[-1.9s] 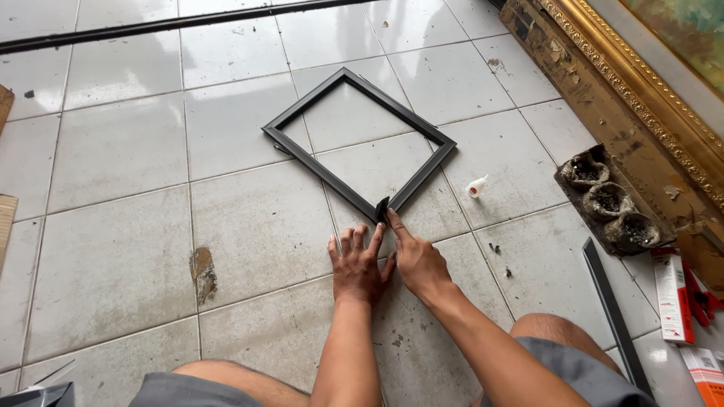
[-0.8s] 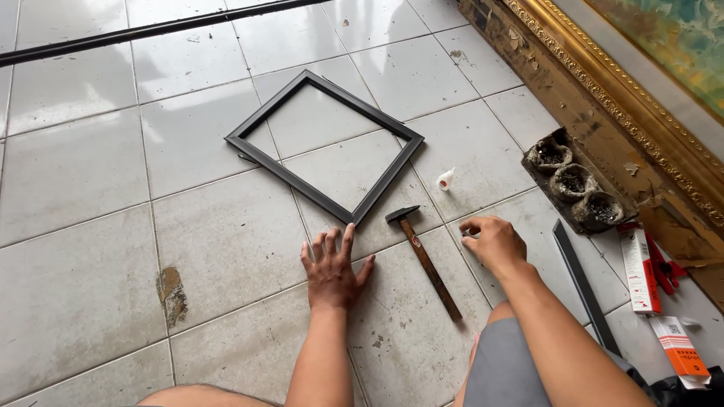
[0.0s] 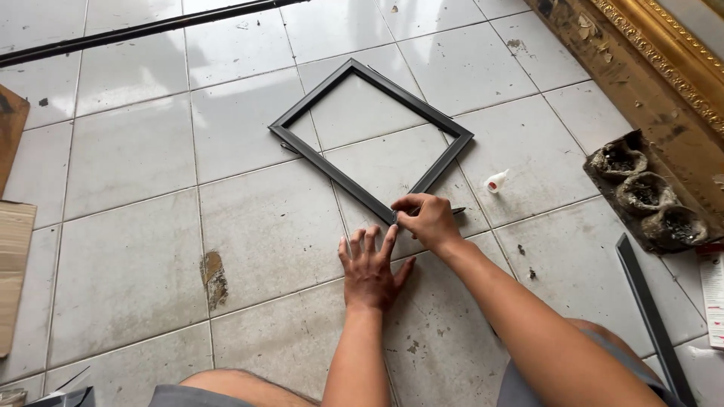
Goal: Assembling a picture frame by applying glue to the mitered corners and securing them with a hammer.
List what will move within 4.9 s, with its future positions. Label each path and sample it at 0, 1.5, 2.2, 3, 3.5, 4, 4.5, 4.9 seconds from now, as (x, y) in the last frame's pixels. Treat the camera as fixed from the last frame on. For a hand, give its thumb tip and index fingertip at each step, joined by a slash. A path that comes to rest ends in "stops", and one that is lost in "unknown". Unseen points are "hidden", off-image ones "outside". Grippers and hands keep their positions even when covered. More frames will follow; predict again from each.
wooden-handled hammer: (459, 253) (464, 253) (433, 253) (427, 260) (428, 261) (441, 265) (454, 273) (457, 273)
left hand: (411, 262)/(395, 228) (411, 261)/(394, 228) (408, 258)/(394, 229) (409, 257)/(393, 229) (410, 258)/(394, 229) (408, 258)/(394, 229) (408, 217)/(398, 196) (399, 198)/(396, 185)
right hand: (401, 214)/(393, 207) (443, 256)/(450, 238) (421, 244)/(407, 208) (415, 253)/(399, 219) (415, 254)/(400, 218) (429, 252)/(428, 218) (441, 251)/(455, 248) (441, 220)/(441, 228)

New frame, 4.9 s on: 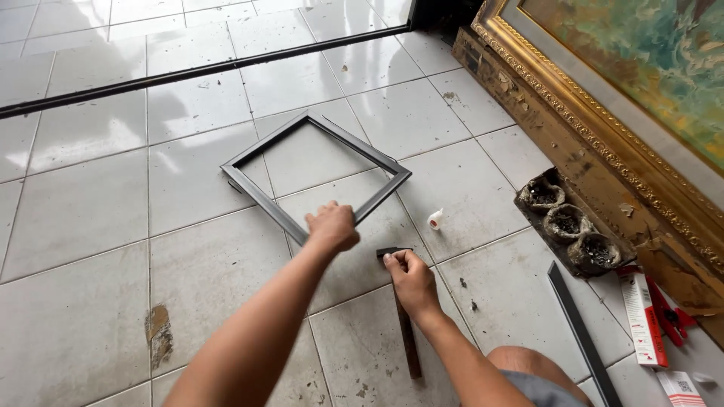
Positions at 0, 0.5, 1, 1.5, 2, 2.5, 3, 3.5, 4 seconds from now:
black picture frame: (316, 176) (291, 204) (298, 171) (305, 175) (326, 179) stops
small metal V-nail: (463, 283) (463, 283) (463, 283) (463, 283) (463, 283) (463, 274) (345, 244) (334, 247) (333, 248)
left hand: (351, 235)/(349, 223) (254, 276)/(274, 254) (301, 226)/(309, 225) (310, 242)/(284, 229) (323, 250)/(295, 228) (337, 273)/(333, 260) (337, 294)/(331, 256) stops
right hand: (386, 255)/(388, 262) (363, 244)/(367, 260) (353, 248)/(347, 252) (311, 307)/(311, 277) (465, 273)/(463, 266) (464, 274)/(465, 275) (348, 248)/(349, 243) (338, 246)/(337, 240) (387, 270)/(393, 250)

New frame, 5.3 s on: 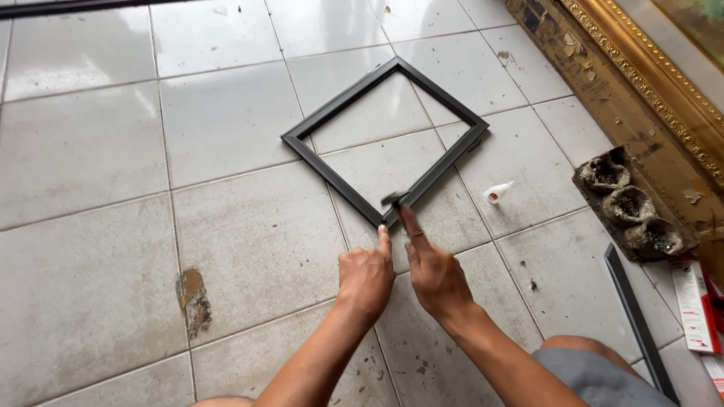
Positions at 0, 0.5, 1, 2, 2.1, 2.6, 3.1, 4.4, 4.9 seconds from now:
wooden-handled hammer: (428, 262) (422, 267) (430, 264) (445, 284) (445, 284) (445, 284) (445, 284) (457, 271) (427, 274)
small metal V-nail: hidden hidden hidden (531, 282) (519, 260) (397, 217) (389, 223) (386, 222) hidden
left hand: (387, 274)/(381, 233) (391, 274)/(382, 235) (392, 274)/(381, 233) (400, 237)/(381, 259) (398, 242)/(380, 258) (388, 270)/(385, 236) (394, 269)/(389, 237) (393, 270)/(386, 235) (388, 271)/(385, 238)
right hand: (411, 247)/(404, 206) (409, 256)/(396, 218) (417, 253)/(413, 217) (524, 268)/(521, 259) (520, 271)/(520, 262) (401, 222)/(395, 213) (393, 224)/(388, 195) (441, 251)/(439, 247) (414, 263)/(400, 228)

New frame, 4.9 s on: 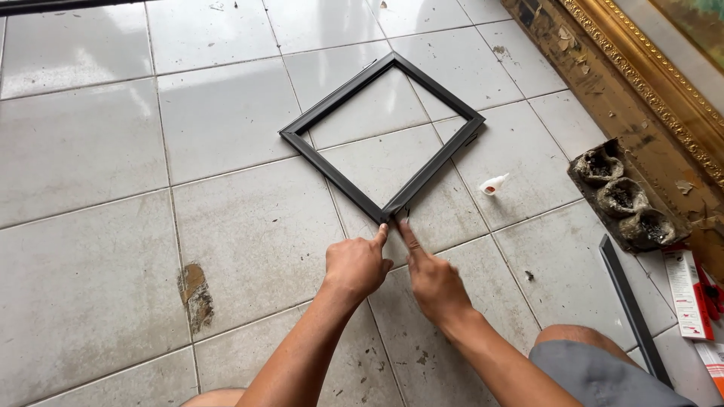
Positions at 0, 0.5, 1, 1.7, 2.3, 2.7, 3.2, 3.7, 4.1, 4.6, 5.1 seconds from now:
black picture frame: (384, 133) (384, 133) (384, 133) (384, 133) (384, 135) (373, 131) (351, 142) (392, 139) (385, 136) (379, 134) (380, 130)
wooden-handled hammer: (427, 266) (427, 262) (422, 265) (439, 264) (449, 277) stops
left hand: (387, 265)/(384, 232) (386, 262)/(384, 232) (385, 261)/(384, 234) (385, 261)/(385, 233) (329, 196)/(344, 209) (335, 190)/(344, 201) (261, 182)/(268, 185) (308, 184)/(344, 195) (350, 187)/(367, 191) (359, 191)/(363, 186) (373, 198)/(369, 198)
right hand: (413, 256)/(399, 221) (412, 249)/(403, 209) (405, 256)/(395, 218) (424, 251)/(427, 228) (406, 215)/(379, 192) (380, 205)/(367, 184) (496, 165)/(470, 184) (452, 213)/(440, 219) (393, 258)/(410, 224) (416, 213)/(408, 213) (366, 281)/(365, 251)

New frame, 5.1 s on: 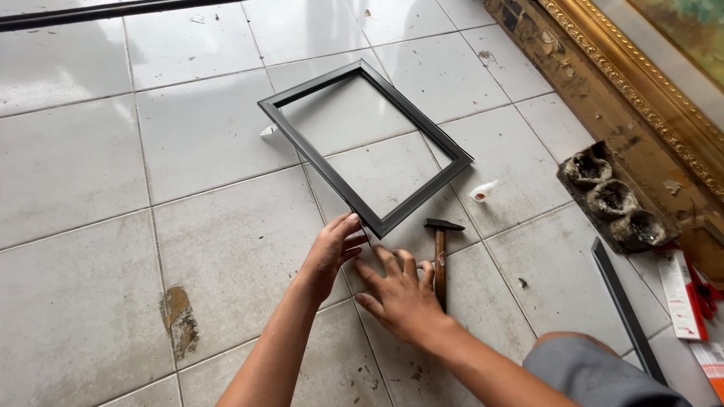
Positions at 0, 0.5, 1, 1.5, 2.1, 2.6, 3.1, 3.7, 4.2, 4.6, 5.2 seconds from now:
wooden-handled hammer: (440, 279) (440, 279) (440, 279) (440, 279) (440, 279) (442, 286) (429, 277) (431, 272) (427, 273) (422, 279) (426, 297)
small metal V-nail: (521, 282) (521, 282) (517, 255) (391, 223) (390, 230) (387, 232) hidden hidden hidden hidden hidden
left hand: (361, 211)/(358, 209) (379, 244)/(362, 223) (381, 270)/(379, 235) (382, 274)/(384, 241) (382, 274)/(384, 243) (384, 275)/(387, 243) (382, 277)/(384, 244) (380, 277)/(384, 248) (380, 277)/(383, 247) (380, 277)/(383, 248) (389, 262)/(389, 248)
right hand: (358, 294)/(356, 263) (535, 282)/(530, 273) (515, 261)/(518, 261) (394, 224)/(384, 213) (395, 231)/(386, 198) (436, 272)/(449, 236) (419, 267)/(415, 230) (419, 263)/(418, 222) (413, 264)/(405, 224) (410, 271)/(395, 229) (461, 269)/(455, 258)

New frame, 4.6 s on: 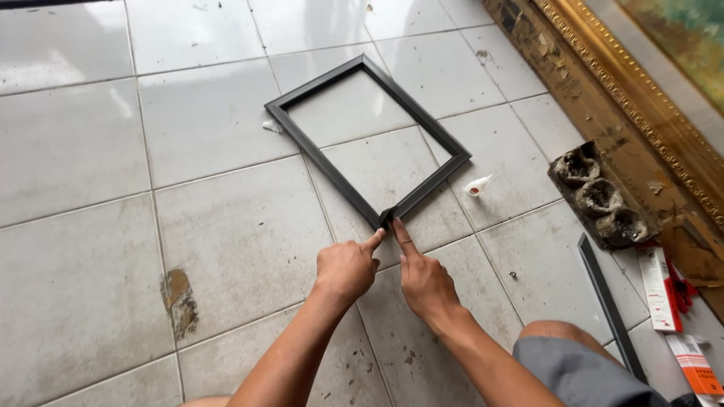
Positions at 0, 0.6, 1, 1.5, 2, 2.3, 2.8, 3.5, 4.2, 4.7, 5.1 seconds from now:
wooden-handled hammer: (417, 267) (420, 284) (420, 284) (420, 284) (420, 284) (420, 284) (420, 284) (429, 267) (417, 271) (415, 269) (434, 279)
small metal V-nail: (512, 275) (513, 272) (513, 271) (482, 240) (386, 224) (384, 226) (384, 226) hidden hidden hidden hidden
left hand: (376, 266)/(379, 238) (385, 250)/(386, 238) (386, 250)/(382, 250) (383, 261)/(384, 238) (378, 265)/(380, 238) stops
right hand: (405, 259)/(393, 219) (454, 260)/(448, 250) (518, 279)/(510, 269) (485, 240)/(482, 236) (390, 226)/(384, 218) (387, 228)/(382, 220) (397, 225)/(397, 210) (417, 253)/(415, 221) (402, 259)/(389, 222) (400, 260)/(390, 222) (422, 256)/(423, 225)

